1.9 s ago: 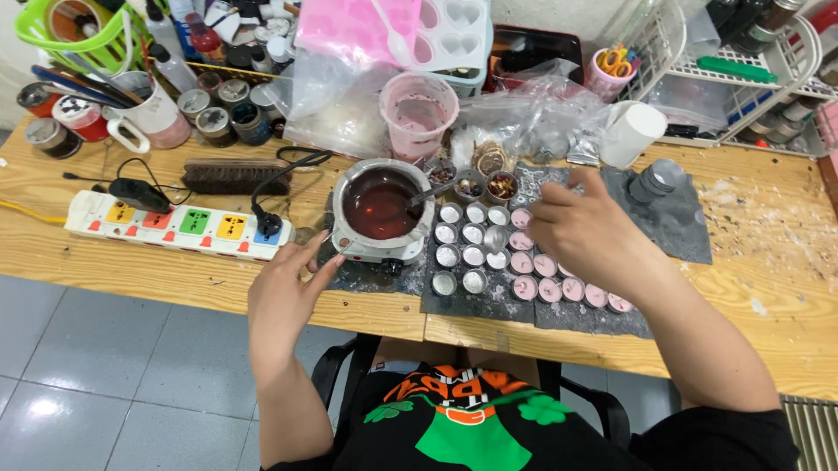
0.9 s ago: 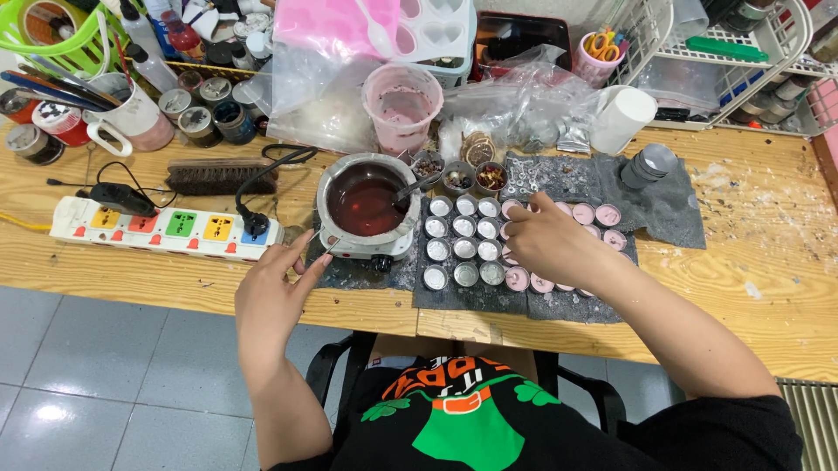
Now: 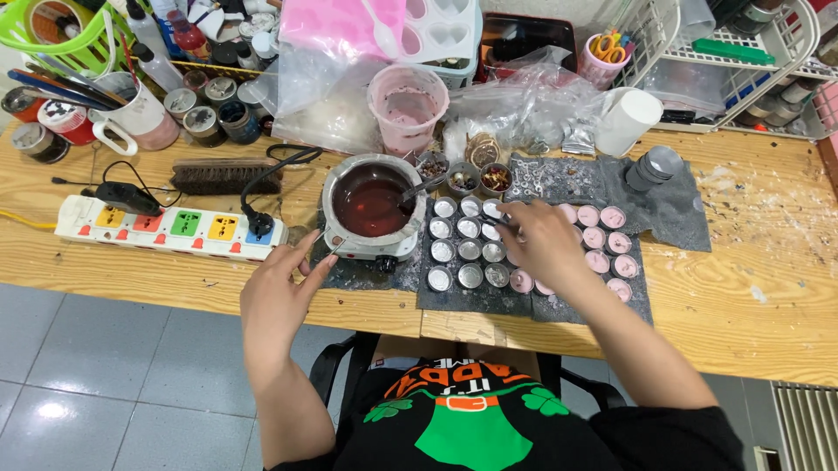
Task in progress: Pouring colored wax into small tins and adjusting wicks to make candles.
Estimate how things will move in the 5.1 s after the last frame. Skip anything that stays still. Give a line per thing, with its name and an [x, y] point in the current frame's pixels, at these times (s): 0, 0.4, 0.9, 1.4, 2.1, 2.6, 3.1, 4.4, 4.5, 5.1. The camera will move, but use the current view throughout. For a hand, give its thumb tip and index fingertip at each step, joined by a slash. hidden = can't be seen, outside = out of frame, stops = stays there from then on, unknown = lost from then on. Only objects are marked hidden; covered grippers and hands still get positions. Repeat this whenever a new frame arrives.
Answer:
metal spoon: [419, 188] [419, 188] [410, 197] [419, 205] [397, 201] [402, 197] [410, 193] [416, 223] stops
metal tweezers: [498, 221] [463, 253] [446, 272] [446, 272] [446, 272] [446, 272] [446, 272] [446, 272] [446, 272] [465, 237]
right hand: [497, 232]/[499, 215] [466, 258]/[476, 240] [427, 193]/[417, 183] [429, 190]/[426, 191] [424, 204]/[414, 197] [411, 200]/[404, 196] [418, 180]/[415, 181] [414, 217]/[412, 204] [445, 207]/[440, 193] [460, 252]/[483, 255]

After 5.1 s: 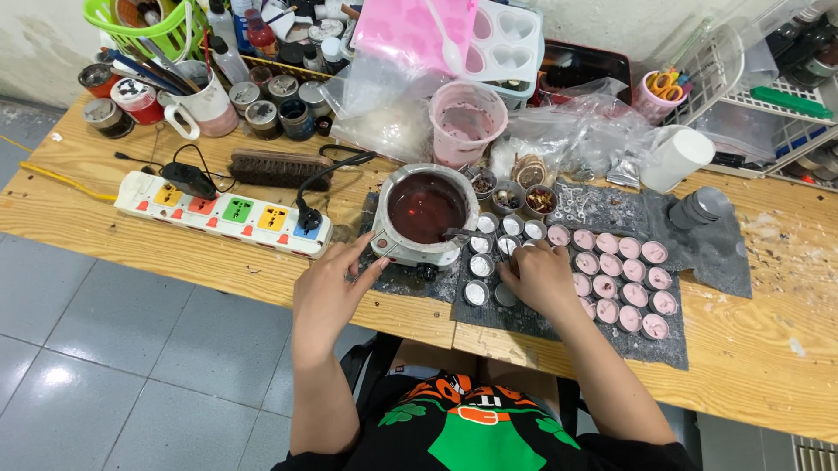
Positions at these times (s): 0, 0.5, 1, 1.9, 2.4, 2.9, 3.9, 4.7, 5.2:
metal tweezers: [509, 254] [472, 192] [438, 196] [449, 207] [448, 194] [523, 184] [652, 205] [613, 224] [482, 204]
pink tealight candle in tin: [559, 235] [559, 235] [559, 235] [559, 235] [559, 235] [559, 235] [559, 235] [571, 219] [448, 207]
small wick with metal base: hidden hidden hidden [441, 210] [433, 198] [498, 186] [629, 204] hidden hidden
right hand: [499, 267]/[521, 273] [496, 194]/[497, 181] [452, 198]/[461, 194] [459, 208]/[473, 201] [462, 197]/[472, 195] [528, 187]/[538, 182] [636, 208]/[651, 210] [612, 227]/[616, 227] [489, 204]/[499, 205]

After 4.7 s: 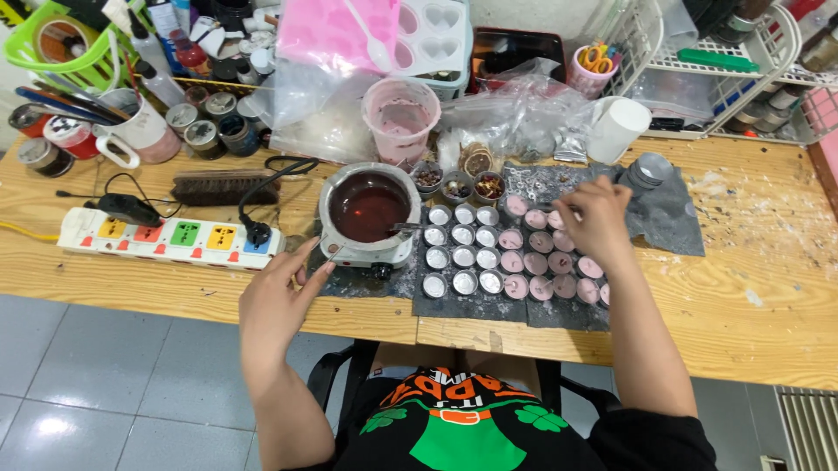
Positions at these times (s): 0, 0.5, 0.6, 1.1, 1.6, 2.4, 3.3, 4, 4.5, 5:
metal spoon: [409, 226] [409, 226] [409, 226] [409, 226] [409, 226] [397, 212] [392, 205] [388, 211] [399, 196] [392, 197]
metal tweezers: [547, 205] [395, 199] [389, 202] [421, 216] [466, 244] [445, 279] stops
pink tealight candle in tin: [516, 205] [379, 207] [377, 212] [379, 205] [379, 205] [374, 205] [357, 216] [356, 228] [350, 208] [353, 212]
right hand: [553, 208]/[557, 208] [417, 199]/[427, 199] [408, 204]/[419, 204] [446, 224]/[455, 215] [463, 255]/[482, 265] [431, 193]/[418, 195] [395, 213]/[395, 205] [400, 233]/[393, 224] [417, 210]/[414, 204] [403, 216]/[400, 208]

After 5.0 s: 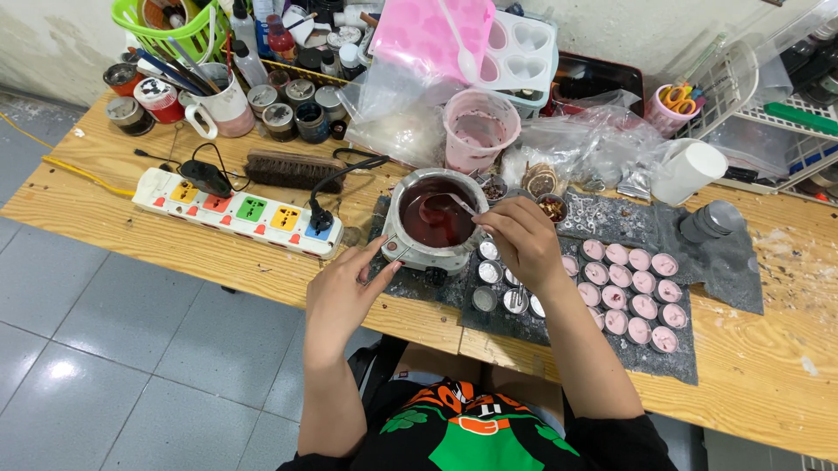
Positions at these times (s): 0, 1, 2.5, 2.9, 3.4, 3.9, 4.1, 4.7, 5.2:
right hand: [479, 225]/[479, 218] [466, 231]/[461, 222] [486, 207]/[484, 201] [478, 214]/[476, 207] [472, 224]/[469, 217] [476, 220]/[471, 212] [475, 229]/[469, 220] [478, 218]/[474, 208] [479, 212]/[476, 207]

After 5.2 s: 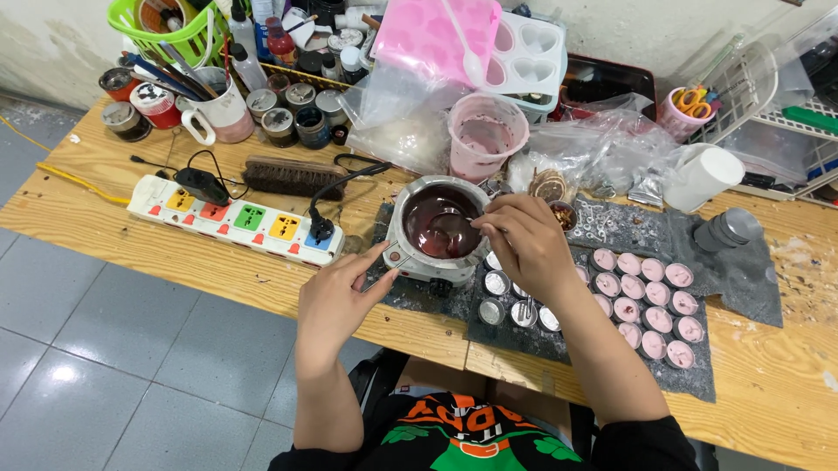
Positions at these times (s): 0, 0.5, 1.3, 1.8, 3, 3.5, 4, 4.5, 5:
pink tealight candle in tin: [433, 241] [437, 234] [442, 224] hidden hidden hidden hidden [443, 239] [432, 240]

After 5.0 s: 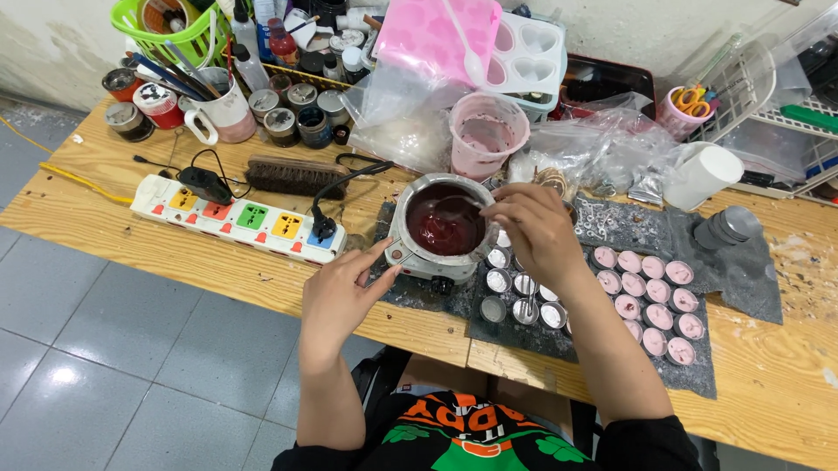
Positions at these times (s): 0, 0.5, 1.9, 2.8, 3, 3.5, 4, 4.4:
metal spoon: [471, 205] [481, 221] [484, 219] [484, 222] [477, 214] [491, 212] stops
metal tweezers: [526, 300] [526, 300] [526, 300] [526, 300] [526, 300] [533, 287] [548, 269] [567, 265]
pink tealight candle in tin: [435, 237] [431, 241] [427, 232] [436, 245] [431, 240] [441, 219] stops
right hand: [492, 220]/[487, 215] [503, 204]/[491, 211] [507, 202]/[497, 205] [506, 201]/[493, 209] [508, 197]/[496, 198] [531, 273]/[555, 282] [549, 270]/[562, 277] [581, 236]/[572, 238]

